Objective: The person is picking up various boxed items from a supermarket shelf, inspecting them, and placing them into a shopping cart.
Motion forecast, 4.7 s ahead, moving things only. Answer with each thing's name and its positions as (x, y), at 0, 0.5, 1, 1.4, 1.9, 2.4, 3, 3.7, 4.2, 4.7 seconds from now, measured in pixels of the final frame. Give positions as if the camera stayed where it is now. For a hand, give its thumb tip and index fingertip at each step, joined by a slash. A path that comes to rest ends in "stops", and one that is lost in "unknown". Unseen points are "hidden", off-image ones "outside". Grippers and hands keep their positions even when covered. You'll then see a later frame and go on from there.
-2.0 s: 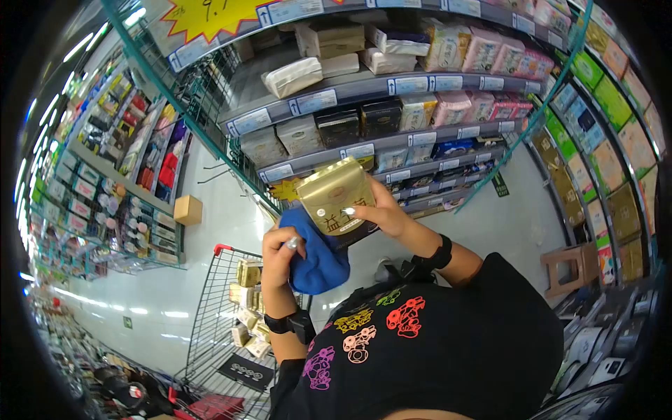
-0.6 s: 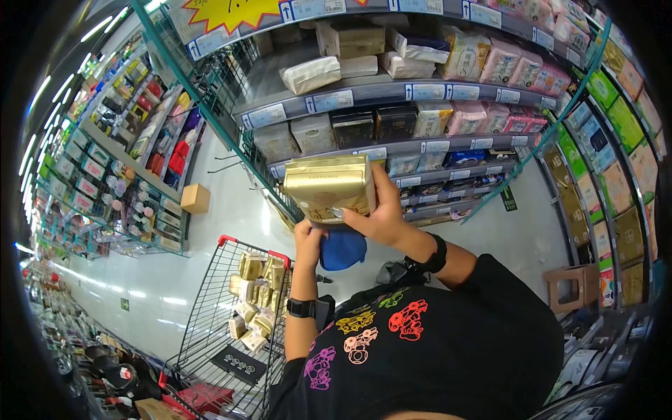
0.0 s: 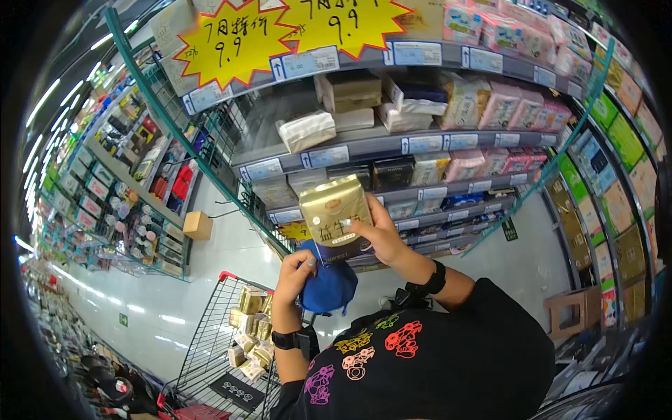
blue cloth: (328, 283) (323, 235) (317, 182) (315, 183) (325, 187) (323, 234) (336, 302) (314, 314) (334, 322) (334, 321)
gold and navy pad pack: (337, 217) (308, 172) (300, 136) (291, 133) (282, 129) stops
left hand: (316, 260)/(311, 269) (310, 204)/(280, 176) (293, 150)/(285, 138) (292, 157)/(273, 145) (311, 166)/(279, 146) (306, 232)/(305, 228) (322, 322)/(325, 320) (275, 319)/(275, 317) (291, 325)/(293, 334) (293, 326)/(301, 334)
right hand: (347, 223)/(346, 196) (333, 190)/(334, 136) (320, 139)/(328, 112) (315, 140)/(317, 113) (328, 162)/(315, 138) (333, 252)/(314, 231) (325, 306)/(308, 305) (307, 315)/(292, 312) (331, 321)/(314, 324) (328, 321)/(310, 321)

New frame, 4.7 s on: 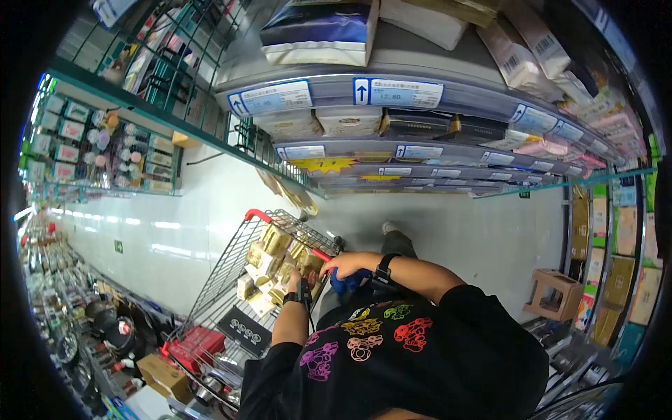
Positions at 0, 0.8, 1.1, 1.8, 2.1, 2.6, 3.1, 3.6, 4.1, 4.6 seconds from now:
blue cloth: (350, 279) (349, 278) (348, 280) (356, 264) (401, 256) (416, 266) (430, 372) (439, 379) (446, 383) (416, 355)
gold and purple pad pack: hidden hidden (304, 286) (315, 248) (367, 224) (331, 316) (410, 381) (422, 399) (443, 389) (426, 347)
left hand: (296, 266)/(305, 273) (302, 264)/(303, 265) (293, 272)/(293, 273) (304, 274)/(289, 273) (381, 247)/(349, 229) (343, 326)/(309, 308) (404, 400)/(393, 373) (419, 389)/(402, 391) (434, 387)/(423, 386) (385, 365)/(383, 357)
right hand: (342, 280)/(321, 277) (335, 278)/(323, 270) (327, 281)/(319, 265) (330, 259)/(313, 234) (378, 249)/(355, 226) (419, 266)/(408, 236) (428, 373)/(413, 375) (457, 397)/(434, 409) (462, 386)/(436, 381) (448, 350)/(417, 330)

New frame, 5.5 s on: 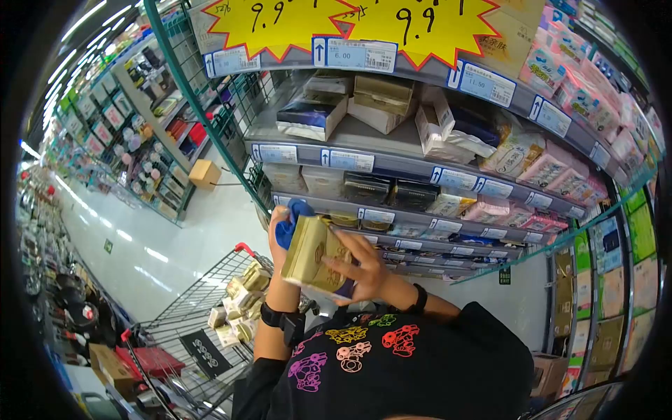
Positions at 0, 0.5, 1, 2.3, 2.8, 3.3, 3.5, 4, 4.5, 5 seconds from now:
blue cloth: (291, 222) (327, 253) (357, 269) (363, 235) (381, 217) (376, 184) (375, 177) (331, 215) (277, 304) (298, 311)
gold and purple pad pack: (318, 257) (379, 230) (383, 223) (409, 210) (393, 150) (384, 122) (382, 122) (395, 125) stops
left hand: (290, 214)/(298, 217) (310, 218)/(325, 224) (350, 237)/(363, 237) (349, 206)/(364, 207) (369, 208)/(366, 167) (375, 148)/(366, 122) (373, 140)/(360, 118) (321, 188)/(310, 165) (271, 303)/(254, 301) (289, 334)/(277, 342)
right hand: (333, 296)/(326, 258) (363, 272)/(386, 243) (370, 265)/(397, 232) (429, 235)/(434, 195) (380, 180)/(412, 143) (397, 140)/(406, 119) (398, 143)/(405, 124) (332, 217)/(328, 189) (284, 304)/(265, 295) (290, 310)/(276, 307)

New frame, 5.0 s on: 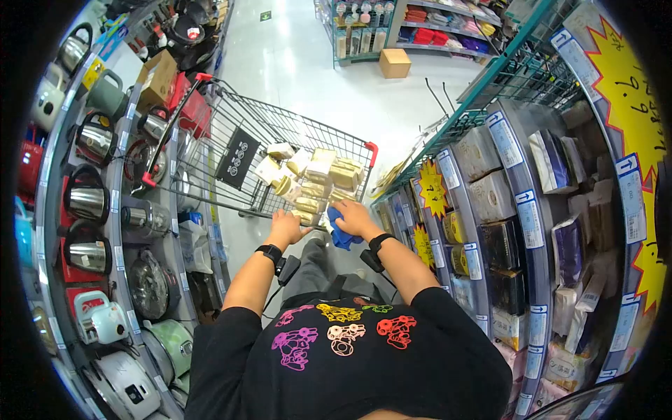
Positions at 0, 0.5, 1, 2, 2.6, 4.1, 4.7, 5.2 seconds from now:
blue cloth: (341, 228) (357, 236) (354, 243) (336, 232) (328, 243) outside outside outside
gold and white pad pack: hidden hidden hidden (319, 209) (336, 204) outside outside outside
left hand: (312, 230)/(295, 221) (331, 239)/(316, 232) (325, 239)/(321, 233) (332, 221)/(331, 224) (325, 215)/(325, 203) outside/(407, 417) outside outside
right hand: (338, 220)/(334, 205) (354, 223)/(350, 211) (353, 226)/(354, 220) (344, 213)/(362, 212) (330, 219)/(354, 206) outside outside outside

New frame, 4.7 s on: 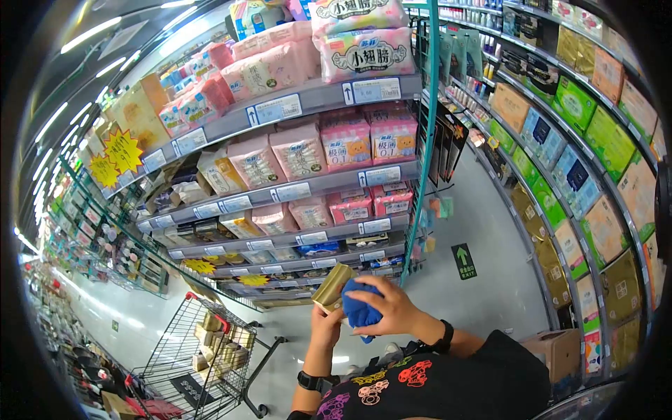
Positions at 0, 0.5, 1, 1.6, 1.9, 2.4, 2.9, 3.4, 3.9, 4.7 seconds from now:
blue cloth: (361, 306) (386, 318) (449, 309) (523, 239) (525, 232) (499, 231) (527, 231) (429, 308) (343, 353) (282, 319)
gold and white pad pack: (333, 290) (345, 314) (398, 299) (503, 238) (500, 240) (507, 250) (498, 254) (412, 333) (350, 380) (286, 337)
left hand: (344, 310)/(336, 287) (343, 331)/(343, 304) (384, 298)/(390, 282) (494, 227)/(499, 223) (492, 231)/(495, 232) (502, 242)/(502, 247) (491, 248)/(491, 247) (396, 329)/(387, 317) (359, 385)/(313, 370) (302, 339)/(257, 339)
right hand: (359, 325)/(352, 295) (376, 326)/(375, 300) (443, 305)/(444, 275) (516, 232)/(518, 212) (519, 226)/(517, 207) (509, 246)/(502, 238) (525, 234)/(523, 223) (425, 316)/(433, 296) (342, 361)/(341, 344) (280, 322)/(274, 318)

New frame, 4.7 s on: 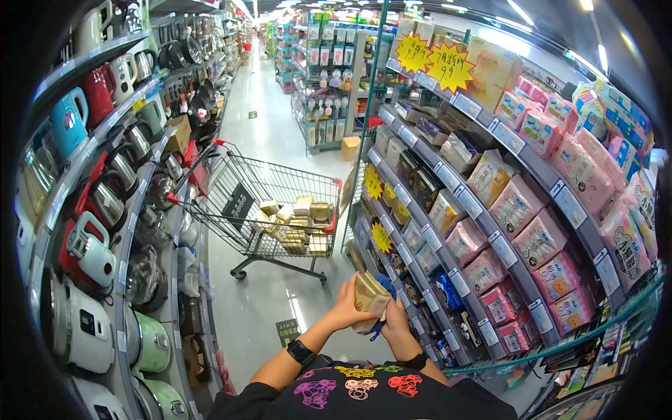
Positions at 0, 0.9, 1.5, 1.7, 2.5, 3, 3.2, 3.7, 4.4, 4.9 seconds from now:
blue cloth: (385, 290) (339, 266) (337, 261) (333, 270) (315, 292) (289, 302) (298, 313) (369, 268) (410, 157) (398, 140)
gold and white pad pack: (370, 300) (331, 285) (324, 281) (307, 263) (298, 253) (268, 248) (274, 257) (368, 222) (430, 125) (433, 112)
left hand: (375, 316)/(354, 272) (326, 301)/(333, 262) (318, 300)/(325, 253) (303, 282)/(304, 234) (291, 269)/(285, 232) (260, 256)/(263, 237) (255, 248)/(282, 242) (354, 209)/(355, 190) (417, 134)/(417, 116) (422, 120)/(424, 100)
right hand: (383, 290)/(381, 282) (337, 277)/(345, 254) (335, 271)/(344, 248) (329, 276)/(337, 250) (312, 271)/(322, 258) (281, 297)/(284, 280) (281, 304)/(288, 287) (361, 246)/(381, 223) (429, 138)/(447, 127) (409, 124)/(432, 113)

